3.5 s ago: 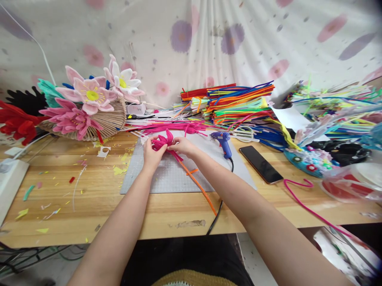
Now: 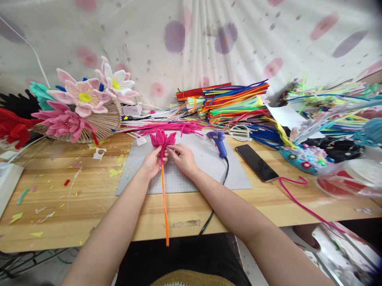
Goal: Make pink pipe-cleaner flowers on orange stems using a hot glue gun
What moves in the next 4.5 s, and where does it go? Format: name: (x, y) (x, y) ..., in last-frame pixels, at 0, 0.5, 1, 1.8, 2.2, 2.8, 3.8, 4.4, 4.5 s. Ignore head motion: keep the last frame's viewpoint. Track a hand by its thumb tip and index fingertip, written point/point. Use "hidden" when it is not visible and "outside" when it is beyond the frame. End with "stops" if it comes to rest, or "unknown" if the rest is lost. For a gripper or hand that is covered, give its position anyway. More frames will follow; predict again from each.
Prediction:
right hand: (170, 150)/(166, 148) (167, 152)/(161, 146) (167, 152)/(163, 147) (170, 152)/(164, 147) (167, 153)/(161, 146) (168, 145)/(170, 151) (163, 151)/(165, 153) (159, 152)/(162, 155) (160, 151)/(162, 155)

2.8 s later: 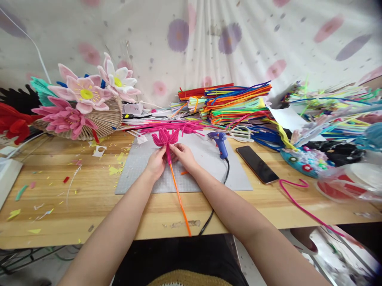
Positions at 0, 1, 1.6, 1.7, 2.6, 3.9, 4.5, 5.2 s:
left hand: (168, 145)/(171, 146) (167, 143)/(170, 148) (162, 141)/(170, 146) (163, 142)/(170, 146) (165, 143)/(171, 145) (164, 142)/(169, 147) (161, 143)/(167, 147) (163, 139)/(171, 146)
right hand: (169, 145)/(170, 150) (164, 150)/(166, 152) (160, 151)/(163, 154) (161, 151)/(163, 154) (166, 152)/(166, 157) (162, 155)/(165, 159) (161, 154)/(164, 160) (167, 152)/(167, 156)

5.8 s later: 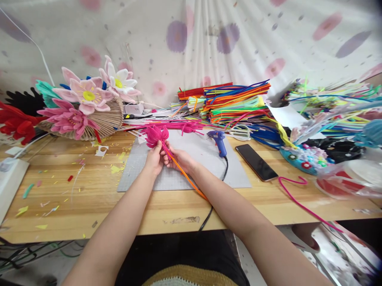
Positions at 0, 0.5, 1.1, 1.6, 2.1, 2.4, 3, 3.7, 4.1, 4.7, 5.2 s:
blue hot glue gun: (219, 139) (219, 139) (219, 139) (219, 139) (219, 139) (219, 139) (219, 139) (219, 139) (212, 140) (201, 141) (205, 139)
pink pipe-cleaner petal: (189, 127) (189, 127) (189, 127) (188, 129) (190, 133) (196, 137) (174, 143) (170, 151) (170, 151) (162, 147) (143, 141)
left hand: (162, 139)/(169, 143) (163, 140)/(167, 145) (162, 141)/(166, 144) (158, 139)/(164, 142) (158, 140)/(159, 142) (159, 141)/(161, 144) (173, 152)/(170, 141) (174, 151)/(173, 148) (175, 151)/(173, 149) (164, 146)/(164, 144) (145, 141)/(143, 140)
right hand: (167, 147)/(165, 154) (163, 151)/(166, 156) (161, 151)/(165, 158) (189, 136)/(190, 133) (195, 141)/(193, 140) (194, 138)/(191, 137) (189, 149)/(187, 148) (215, 154)/(212, 156) unknown

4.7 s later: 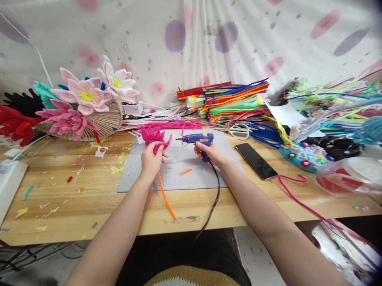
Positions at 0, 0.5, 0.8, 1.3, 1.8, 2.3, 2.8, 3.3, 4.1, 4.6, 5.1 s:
pink pipe-cleaner flower with orange stem: (153, 139) (153, 141) (152, 134) (159, 129) (159, 133) stops
blue hot glue gun: (200, 141) (204, 138) (208, 138) (213, 135) (199, 143) stops
pink pipe-cleaner petal: (161, 146) (142, 140) (149, 139) (163, 135) (164, 147) stops
left hand: (164, 146)/(164, 144) (144, 141)/(142, 140) (153, 136)/(152, 135) (166, 135)/(166, 134) (167, 148)/(165, 146) stops
right hand: (196, 143)/(197, 150) (201, 138)/(200, 144) (204, 135)/(201, 142) (210, 133)/(205, 138) (192, 146)/(196, 152) (189, 147)/(193, 153) stops

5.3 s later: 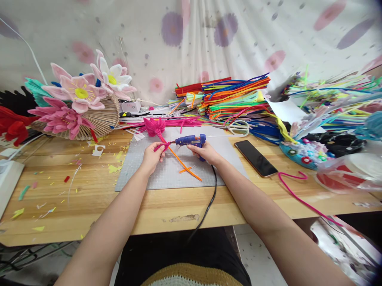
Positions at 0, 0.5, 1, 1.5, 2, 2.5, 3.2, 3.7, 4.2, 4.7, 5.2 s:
blue hot glue gun: (194, 141) (194, 141) (194, 141) (194, 141) (197, 139) (196, 140) (196, 139) (195, 140) (218, 132) (215, 136) (215, 136)
pink pipe-cleaner petal: (161, 145) (162, 145) (161, 145) (162, 146) (162, 144) (162, 144) (161, 144) (161, 144) (145, 140) (139, 140) (149, 143)
left hand: (166, 146)/(165, 145) (167, 146)/(165, 145) (166, 146)/(165, 145) (167, 146)/(166, 145) (166, 146)/(164, 144) (166, 146)/(165, 144) (166, 146)/(165, 145) (166, 146)/(165, 144) (150, 139)/(148, 139) (134, 140)/(132, 141) (145, 142)/(141, 141)
right hand: (187, 145)/(194, 150) (187, 145)/(194, 150) (187, 145)/(194, 151) (187, 145)/(194, 150) (190, 143)/(197, 150) (189, 144)/(196, 149) (189, 144)/(196, 149) (188, 144)/(196, 149) (211, 133)/(213, 138) (213, 149)/(225, 152) (153, 135)/(158, 138)

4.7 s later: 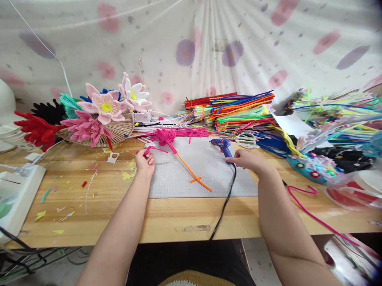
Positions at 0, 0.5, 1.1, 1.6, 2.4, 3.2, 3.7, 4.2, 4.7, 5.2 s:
pink pipe-cleaner flower with orange stem: (168, 141) (168, 141) (184, 147) (185, 145) (185, 147) (184, 148) (183, 148) (182, 149) stops
pink pipe-cleaner petal: (153, 149) (162, 152) (168, 151) (175, 142) (177, 140) (178, 140) (180, 142) hidden hidden hidden
left hand: (149, 149)/(146, 150) (158, 151)/(155, 150) (171, 149)/(167, 150) (182, 142)/(176, 143) (183, 140)/(178, 140) (185, 141)/(179, 141) (186, 142)/(180, 143) (184, 136)/(179, 139) (178, 138)/(175, 144) (178, 138)/(174, 140)
right hand: (223, 160)/(234, 163) (165, 144)/(170, 147) (185, 151)/(183, 153) (185, 152)/(185, 154) (185, 153)/(185, 154) (186, 153)/(182, 157) (180, 149)/(181, 153) (181, 150)/(181, 154) stops

